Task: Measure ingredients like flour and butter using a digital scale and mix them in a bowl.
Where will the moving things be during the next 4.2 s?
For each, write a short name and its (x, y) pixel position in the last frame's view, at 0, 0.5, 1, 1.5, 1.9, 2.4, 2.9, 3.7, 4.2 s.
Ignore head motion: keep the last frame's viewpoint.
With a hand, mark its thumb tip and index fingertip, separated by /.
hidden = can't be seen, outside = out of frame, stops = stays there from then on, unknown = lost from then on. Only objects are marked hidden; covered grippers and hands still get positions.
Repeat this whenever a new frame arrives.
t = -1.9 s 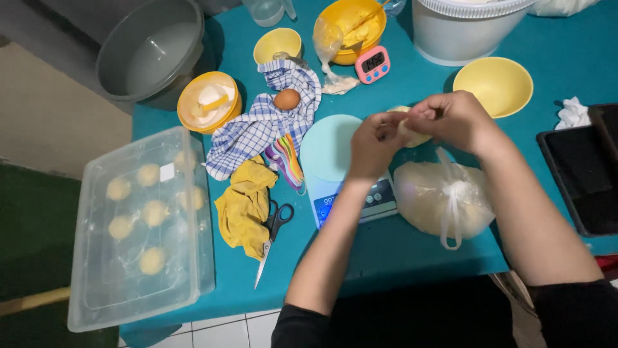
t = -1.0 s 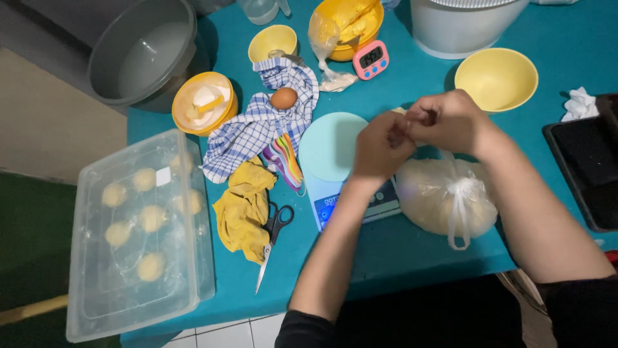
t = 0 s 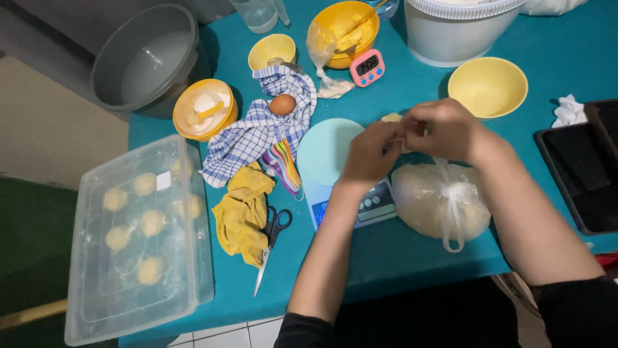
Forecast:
left hand: (400, 140)/(402, 128) (398, 139)/(399, 128) (398, 138)/(395, 127) (395, 138)/(402, 127) (397, 140)/(396, 129) (396, 135)/(398, 128) (405, 139)/(397, 129) (388, 120)/(389, 113) (382, 116)/(387, 120)
right hand: (406, 142)/(407, 129) (402, 142)/(411, 130) (401, 132)/(408, 123) (402, 143)/(407, 131) (396, 131)/(407, 122) (404, 140)/(404, 128) (427, 95)/(427, 96) (404, 119)/(401, 113) (410, 110)/(411, 110)

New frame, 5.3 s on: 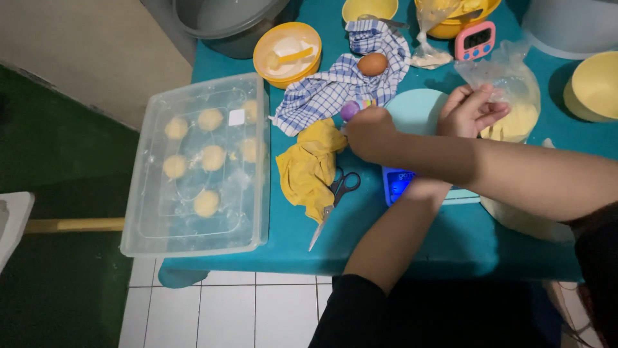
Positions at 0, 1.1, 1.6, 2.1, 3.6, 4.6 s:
small clear bag of yellow powder: (508, 104) (513, 107) (515, 92) (524, 93) (514, 110) (508, 102)
set of colorful measuring spoons: (355, 109) hidden hidden (566, 51) (530, 83) (572, 108)
left hand: (486, 87)/(486, 94) (499, 77)/(509, 79) (496, 70)/(501, 74) (517, 78)/(514, 75) (509, 79)/(519, 74) (503, 133)/(489, 73)

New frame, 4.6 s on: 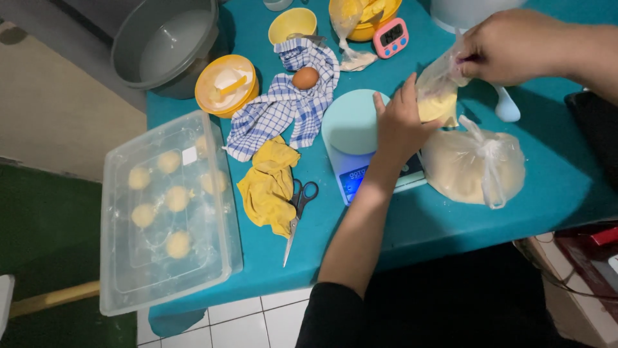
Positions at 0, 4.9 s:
small clear bag of yellow powder: (437, 95) (453, 80)

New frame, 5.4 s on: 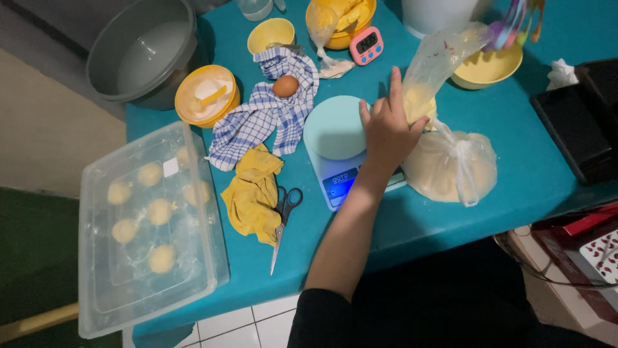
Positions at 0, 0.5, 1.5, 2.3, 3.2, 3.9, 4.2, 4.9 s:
small clear bag of yellow powder: (427, 84) (428, 85) (410, 90) stops
set of colorful measuring spoons: hidden hidden (477, 61) (567, 49) outside (478, 94) (472, 101) (469, 122)
large white mixing bowl with beaters: (442, 13) (442, 13) (442, 13) outside outside (548, 91) (543, 94) (545, 98)
left hand: (429, 121)/(393, 70) (430, 121)/(394, 70) (335, 75)/(367, 53) outside/(424, 0) (424, 39)/(413, 13) (453, 118)/(453, 66) (451, 116)/(452, 68) (454, 111)/(447, 73)

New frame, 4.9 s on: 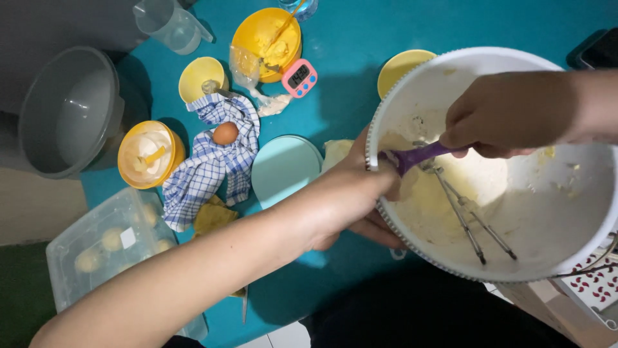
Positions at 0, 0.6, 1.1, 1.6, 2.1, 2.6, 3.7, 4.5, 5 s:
set of colorful measuring spoons: (427, 153) (522, 89) (525, 0) (547, 15) (587, 43) (376, 138) (355, 164) (432, 94) outside
large white mixing bowl with beaters: (492, 164) (474, 156) (434, 161) (341, 131) (326, 137) (378, 153) (389, 157) (392, 157) (349, 140)
left hand: (396, 180)/(390, 114) (371, 189)/(362, 121) (343, 197)/(339, 144) (261, 196)/(266, 158) (253, 198)/(258, 162) (303, 203)/(295, 142) (315, 199)/(306, 142) (313, 201)/(307, 144) (277, 193)/(270, 150)
right hand: (449, 145)/(471, 154) (571, 74)/(569, 86) (594, 55)/(592, 66) unknown

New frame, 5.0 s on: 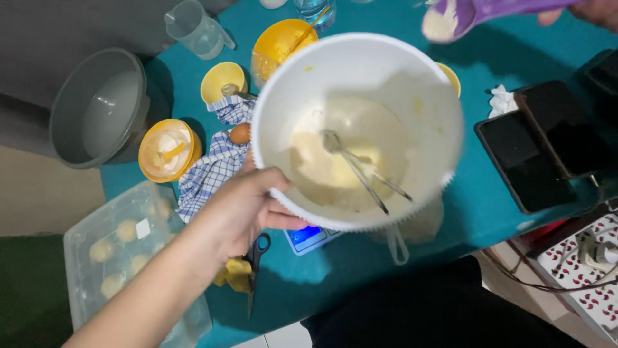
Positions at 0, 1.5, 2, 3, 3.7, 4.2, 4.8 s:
small clear bag of yellow powder: hidden (346, 160) (346, 160) (346, 160) (349, 147) (347, 159) (352, 143)
set of colorful measuring spoons: (488, 10) (453, 100) (458, 99) (326, 219) (336, 162) (326, 226) (329, 176)
large white mixing bowl with beaters: (357, 132) outside (368, 88) stops
empty pale yellow bowl: (450, 78) (450, 78) (409, 91) (193, 180) (200, 186) (238, 185) (228, 175)
left hand: (286, 181)/(280, 143) (389, 17)/(378, 13) (392, 89)/(388, 100) (204, 159)/(199, 166) (224, 157)/(219, 164) (259, 155)/(252, 163) (243, 147)/(237, 153)
right hand: (526, 33)/(517, 51) (460, 103)/(474, 114) (482, 102)/(479, 114) (338, 227)/(344, 208) (342, 176)/(346, 169) (340, 234)/(346, 222) (340, 194)/(339, 185)

